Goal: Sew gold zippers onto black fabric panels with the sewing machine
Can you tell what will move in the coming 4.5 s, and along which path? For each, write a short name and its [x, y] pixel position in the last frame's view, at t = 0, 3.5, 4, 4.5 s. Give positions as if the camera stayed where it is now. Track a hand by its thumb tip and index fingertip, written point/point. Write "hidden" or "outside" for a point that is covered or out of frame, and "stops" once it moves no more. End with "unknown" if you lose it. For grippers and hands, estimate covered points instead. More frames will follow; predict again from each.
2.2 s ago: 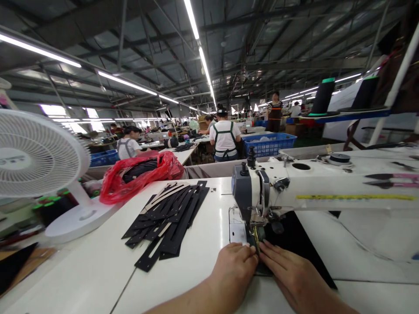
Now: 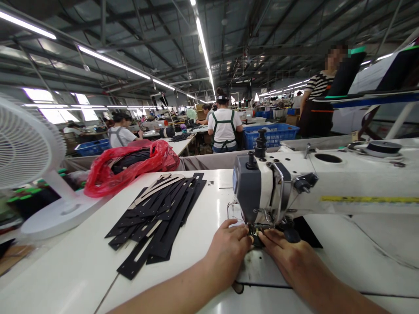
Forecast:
black fabric panel with gold zipper and trim: [291, 234] [312, 278] [300, 276] [307, 258]
left hand: [254, 243]/[254, 244] outside [251, 250]/[257, 245] [251, 252]/[255, 247]

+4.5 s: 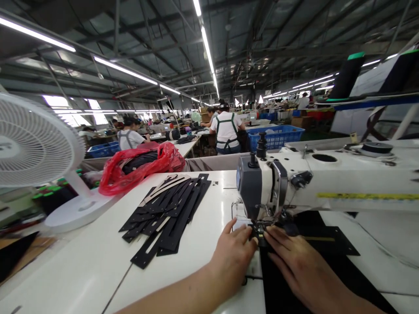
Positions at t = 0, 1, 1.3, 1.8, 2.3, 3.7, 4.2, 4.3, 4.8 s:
black fabric panel with gold zipper and trim: [311, 257] [308, 261] [311, 259] [306, 260] [307, 261] [309, 250] [305, 272] [304, 280] [300, 306]
left hand: [254, 248]/[258, 243] [261, 243]/[260, 246] [260, 241]/[259, 244] [257, 238]/[259, 242] [255, 234]/[258, 239] unknown
right hand: [276, 251]/[263, 236] [272, 247]/[258, 233] [271, 246]/[258, 232] [269, 243]/[257, 230] [269, 241]/[258, 230] unknown

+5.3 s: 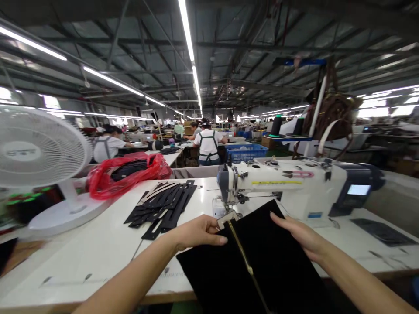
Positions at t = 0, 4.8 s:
left hand: [227, 243]/[221, 245] [199, 236]/[213, 238]

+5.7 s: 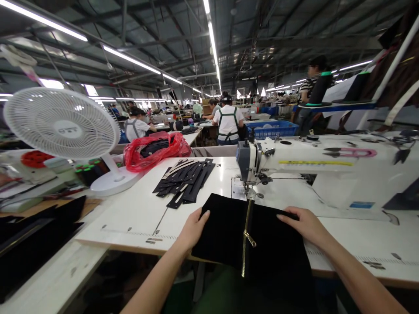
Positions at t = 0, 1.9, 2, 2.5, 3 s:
black fabric panel with gold zipper: [252, 240] [257, 222] [263, 224] [277, 224] [275, 223]
left hand: [212, 210]/[212, 207] [253, 255]/[245, 209] [255, 253]/[247, 204] [260, 240]/[254, 196] [262, 238]/[253, 196]
right hand: [278, 214]/[280, 220] [263, 235]/[255, 220] [276, 213]/[275, 208] [275, 196]/[283, 202] [283, 199]/[288, 199]

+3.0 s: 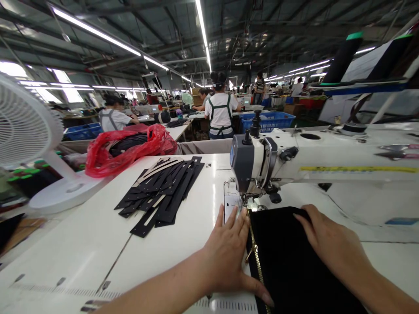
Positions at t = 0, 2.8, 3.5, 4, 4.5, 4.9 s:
black fabric panel with gold zipper: [291, 260] hidden [288, 245] [290, 251] [299, 263] [296, 253]
black slotted zipper trim strip: hidden [193, 187] [217, 249] [229, 266] [265, 264] [261, 258]
left hand: [278, 302]/[256, 215] [202, 188]/[199, 181] [207, 299]/[228, 252] [219, 283]/[233, 255] [249, 238]/[256, 232] [251, 237]/[259, 232]

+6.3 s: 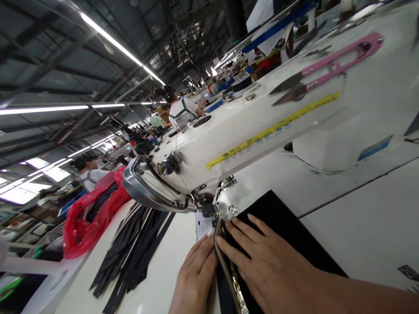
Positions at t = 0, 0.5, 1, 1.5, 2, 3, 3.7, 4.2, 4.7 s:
black fabric panel with gold zipper: [272, 249] [269, 254] [264, 251] [249, 227] [243, 226] [257, 229] [256, 228] [246, 224] [244, 224]
black slotted zipper trim strip: [230, 279] [232, 274] [232, 272] [224, 248] [220, 247] [225, 252] [224, 245] [221, 241] [221, 243]
left hand: [217, 264]/[225, 246] [217, 258]/[226, 245] [220, 255]/[227, 242] [213, 232]/[220, 225] [212, 232]/[220, 224] [212, 240]/[220, 226] [213, 237]/[220, 224] [210, 232]/[219, 222] [211, 231]/[219, 224]
right hand: [236, 275]/[217, 241] [247, 262]/[216, 245] [248, 261]/[218, 244] [241, 236]/[213, 223] [236, 236]/[204, 221] [230, 242]/[211, 222] [236, 243]/[213, 227] [240, 238]/[212, 224] [239, 240]/[210, 227]

